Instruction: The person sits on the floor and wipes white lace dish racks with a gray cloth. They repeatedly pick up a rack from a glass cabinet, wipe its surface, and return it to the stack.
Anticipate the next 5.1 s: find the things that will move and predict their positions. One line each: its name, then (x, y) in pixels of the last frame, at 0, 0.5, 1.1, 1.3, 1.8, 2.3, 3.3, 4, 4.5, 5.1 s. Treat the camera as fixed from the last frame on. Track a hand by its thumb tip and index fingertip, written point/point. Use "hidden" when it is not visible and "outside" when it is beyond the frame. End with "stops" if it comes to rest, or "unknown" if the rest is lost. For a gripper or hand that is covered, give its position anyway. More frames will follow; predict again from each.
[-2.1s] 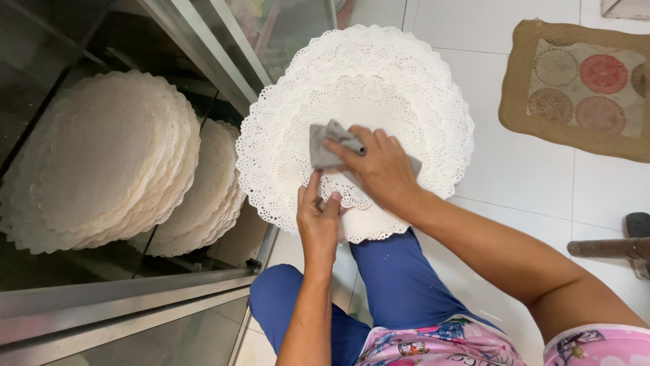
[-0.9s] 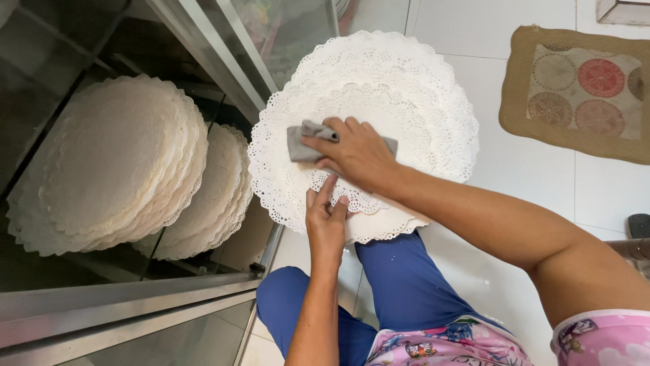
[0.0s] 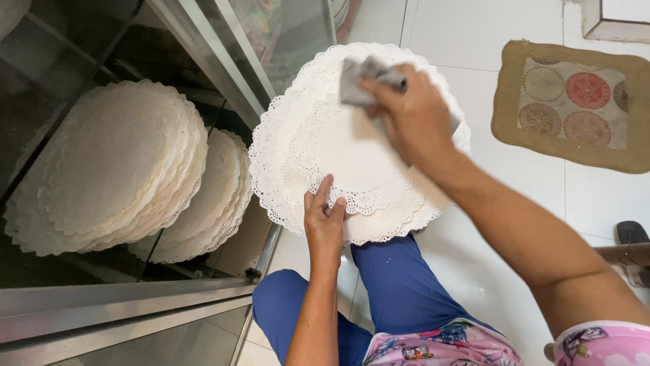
gray cloth: (372, 85) (341, 163) (402, 95) (408, 75) (313, 150) (351, 91) (351, 150) (391, 77) (229, 105) (139, 153)
small white lace doily: (353, 153) (360, 153) (358, 151) (357, 151) (359, 153) (358, 155) (361, 152) (353, 153) (191, 139) (112, 163)
left hand: (341, 200)/(331, 176) (340, 203)/(331, 181) (341, 202)/(329, 178) (341, 201)/(330, 177) (338, 203)/(327, 180) (338, 204)/(327, 180) (338, 205)/(327, 182) (331, 207)/(316, 181) (188, 204)/(159, 187) (121, 211)/(87, 206)
right hand: (370, 105)/(361, 81) (337, 177)/(329, 158) (397, 112)/(394, 94) (403, 92)/(399, 66) (317, 165)/(305, 152) (346, 106)/(340, 90) (349, 165)/(338, 144) (391, 99)/(382, 77) (233, 135)/(214, 108) (144, 169)/(128, 155)

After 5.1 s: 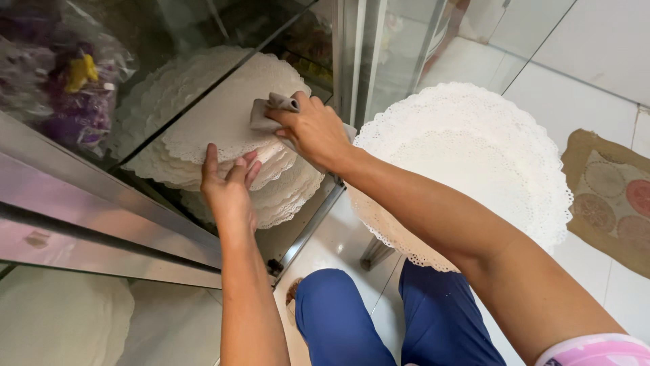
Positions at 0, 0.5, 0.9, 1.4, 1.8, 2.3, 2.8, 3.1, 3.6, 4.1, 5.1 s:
gray cloth: (278, 116) (346, 100) (494, 153) (487, 165) (487, 166) (489, 165) (443, 194) (453, 180) (499, 127) (420, 177) (509, 136)
white lace doily: (452, 195) (452, 195) (452, 195) (452, 195) (452, 195) (452, 195) (466, 193) (469, 184) (475, 187) (468, 191) (473, 189)
left hand: (239, 162)/(209, 147) (295, 198)/(269, 176) (381, 223)/(371, 194) (387, 223)/(374, 196) (390, 216)/(379, 189) (427, 235)/(415, 208) (426, 224)/(421, 207) (429, 228)/(425, 206) (434, 226)/(435, 204) (428, 230)/(430, 212) (434, 226)/(433, 208)
right hand: (277, 132)/(267, 115) (342, 126)/(330, 98) (478, 170)/(479, 144) (478, 178)/(477, 158) (478, 178)/(477, 157) (479, 176)/(478, 156) (440, 209)/(434, 189) (446, 196)/(446, 172) (490, 141)/(491, 121) (421, 195)/(411, 175) (502, 158)/(502, 131)

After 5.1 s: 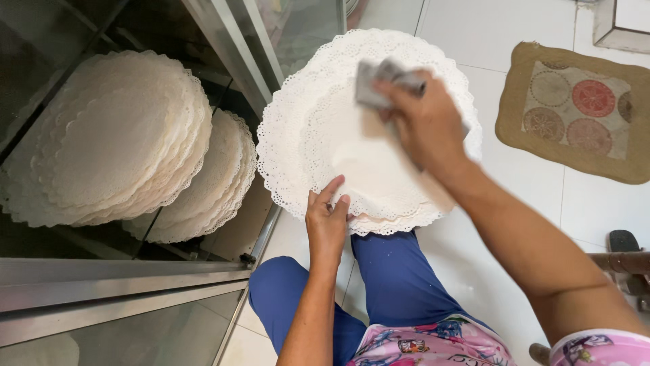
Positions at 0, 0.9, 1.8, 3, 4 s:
gray cloth: (386, 85) (421, 97) (399, 141) (349, 101) (294, 69)
white lace doily: (374, 148) (373, 149) (372, 148) (376, 153) (303, 130)
left hand: (344, 197)/(342, 177) (346, 201)/(343, 178) (345, 203)/(341, 181) (341, 204)/(340, 181) (267, 197)/(244, 167)
right hand: (388, 110)/(375, 83) (417, 117)/(413, 94) (396, 155)/(388, 137) (345, 120)/(339, 100) (302, 99)/(278, 71)

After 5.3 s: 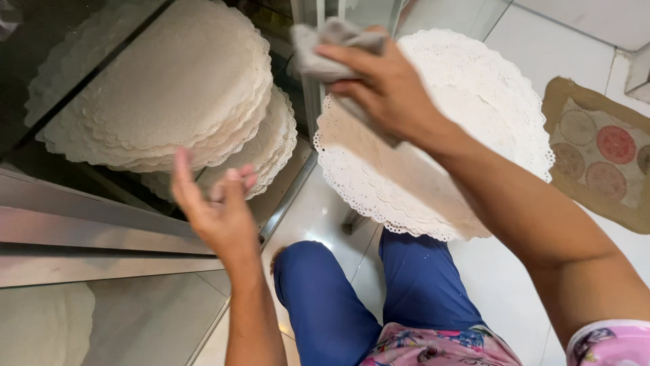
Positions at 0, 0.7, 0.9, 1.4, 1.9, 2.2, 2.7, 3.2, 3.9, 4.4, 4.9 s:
gray cloth: (333, 56) (478, 116) (480, 116) (484, 119) (455, 138) (426, 149) (473, 85) (404, 143) (454, 80) (493, 98) (449, 154)
white lace doily: (437, 159) (437, 159) (437, 159) (437, 159) (441, 153) (439, 146) (447, 147) (448, 153) (447, 153) (445, 149) (445, 145)
left hand: (229, 172)/(179, 150) (385, 179)/(361, 144) (384, 176)/(362, 140) (419, 181)/(400, 148) (420, 187)/(400, 166) (405, 194)/(399, 177) (415, 191)/(414, 169) (415, 196)/(412, 175) (410, 194)/(408, 174) (418, 195)/(412, 173) (419, 195)/(410, 174)
right hand: (334, 92)/(320, 48) (466, 134)/(468, 107) (468, 134)/(470, 109) (472, 135)/(475, 110) (448, 159)/(449, 132) (424, 165)/(417, 143) (463, 101)/(466, 79) (409, 157)/(396, 143) (442, 99)/(443, 75) (484, 119)/(485, 95) (441, 171)/(439, 150)

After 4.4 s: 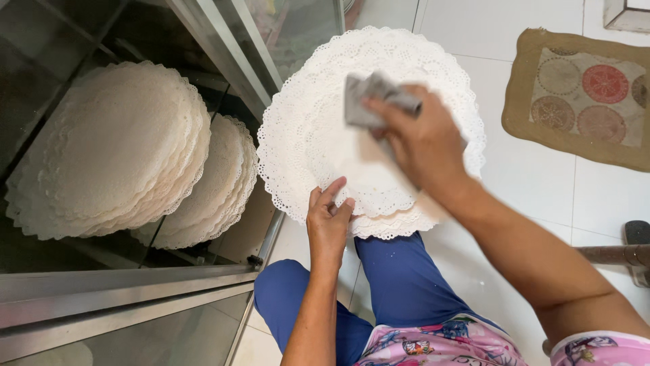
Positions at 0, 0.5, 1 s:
gray cloth: (376, 102) (365, 159) (412, 93)
right hand: (375, 123)/(367, 101) (363, 175)/(353, 156) (410, 111)/(405, 91)

